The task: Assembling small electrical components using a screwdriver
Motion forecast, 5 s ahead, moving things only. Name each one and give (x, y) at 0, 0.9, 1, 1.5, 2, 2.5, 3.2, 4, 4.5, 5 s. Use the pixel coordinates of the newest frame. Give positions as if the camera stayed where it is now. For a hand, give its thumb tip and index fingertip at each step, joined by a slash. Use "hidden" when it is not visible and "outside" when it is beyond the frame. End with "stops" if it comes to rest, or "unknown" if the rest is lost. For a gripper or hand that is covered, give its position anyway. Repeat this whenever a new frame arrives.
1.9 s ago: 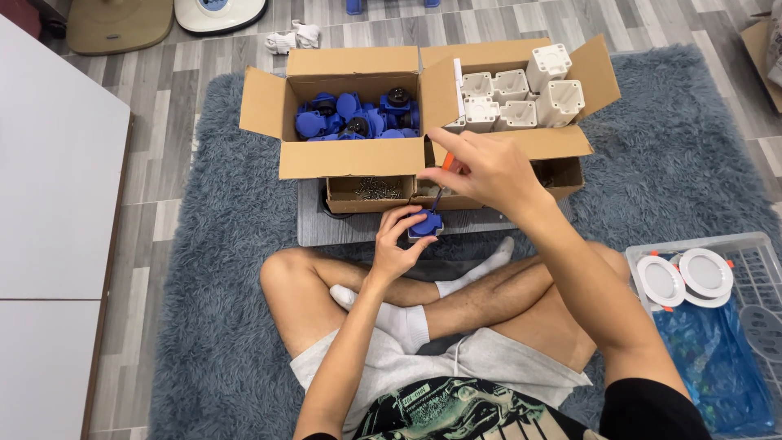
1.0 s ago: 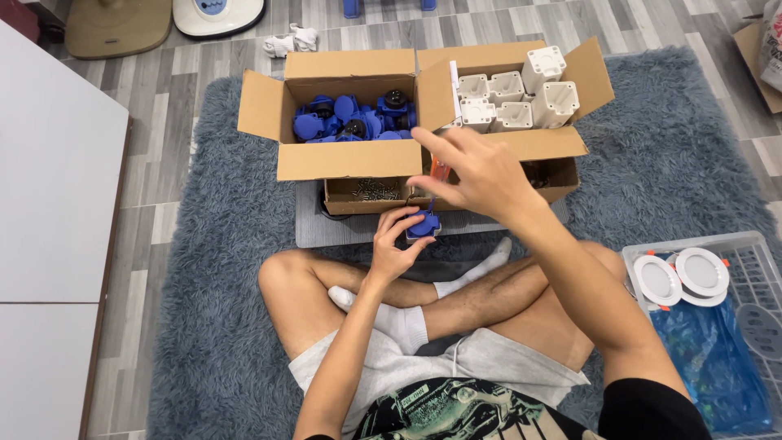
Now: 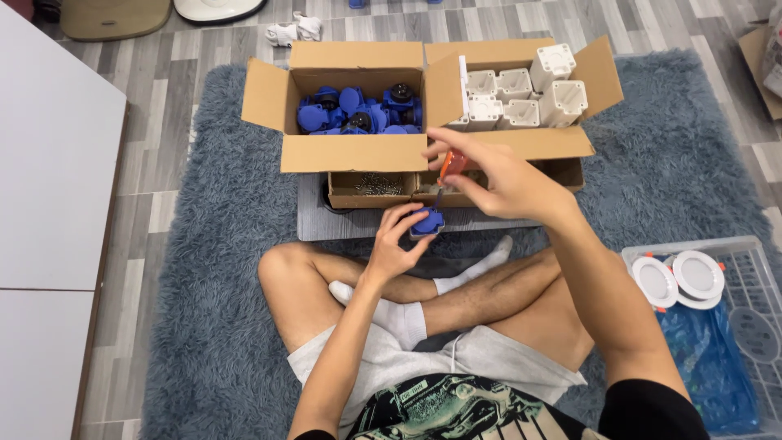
orange-handled screwdriver: (448, 172) (455, 168) (453, 169) (475, 164) (447, 169) (431, 179) (459, 193) (504, 248) (485, 286) (502, 284)
left hand: (434, 235)/(429, 213) (434, 234)/(428, 214) (434, 234)/(427, 213) (432, 238)/(428, 212) (438, 231)/(420, 208) (441, 237)/(424, 215) (439, 242)/(423, 218) (410, 256)/(384, 232) (391, 280)/(391, 268) (385, 251)/(387, 249)
right hand: (451, 179)/(427, 129) (445, 172)/(450, 130) (441, 171)/(454, 125) (487, 169)/(520, 126) (465, 173)/(488, 155) (429, 183)/(443, 167) (465, 195)/(486, 180) (543, 258)/(566, 249) (525, 294)/(542, 282) (547, 294)/(564, 282)

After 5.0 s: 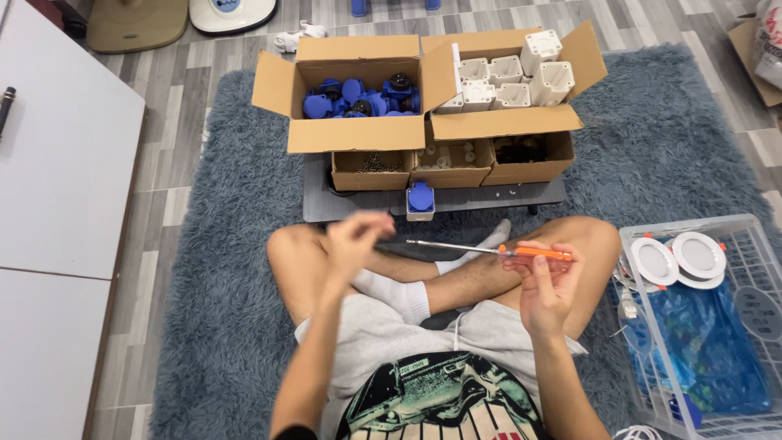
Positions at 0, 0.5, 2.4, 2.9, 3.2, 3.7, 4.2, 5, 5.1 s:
orange-handled screwdriver: (501, 251) (512, 252) (513, 275) (514, 272) (507, 270) (523, 222) (491, 140) (441, 130) (439, 132)
left hand: (388, 223)/(390, 220) (378, 147)/(378, 145) unknown
right hand: (544, 257)/(560, 245) (554, 258)/(569, 247) (556, 272)/(562, 257) (557, 269)/(563, 255) (553, 269)/(560, 254) (557, 223)/(581, 202) (509, 130)/(533, 91) (451, 132)/(441, 79) (441, 134)/(435, 83)

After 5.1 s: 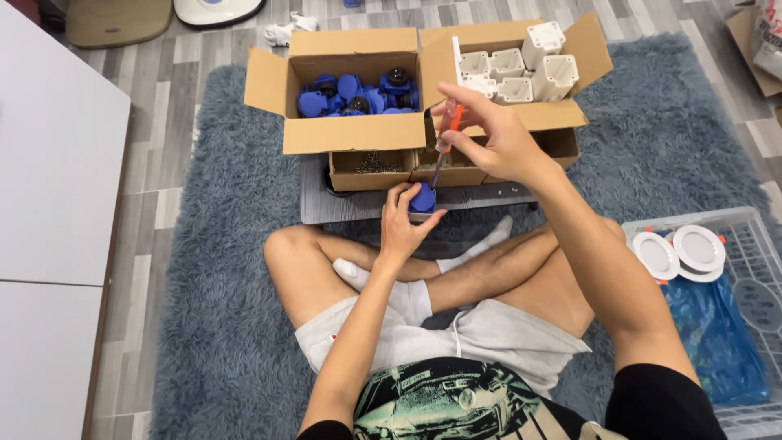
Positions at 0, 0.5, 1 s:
right hand: (448, 141)/(441, 87) (439, 136)/(424, 90) (428, 141)/(432, 93)

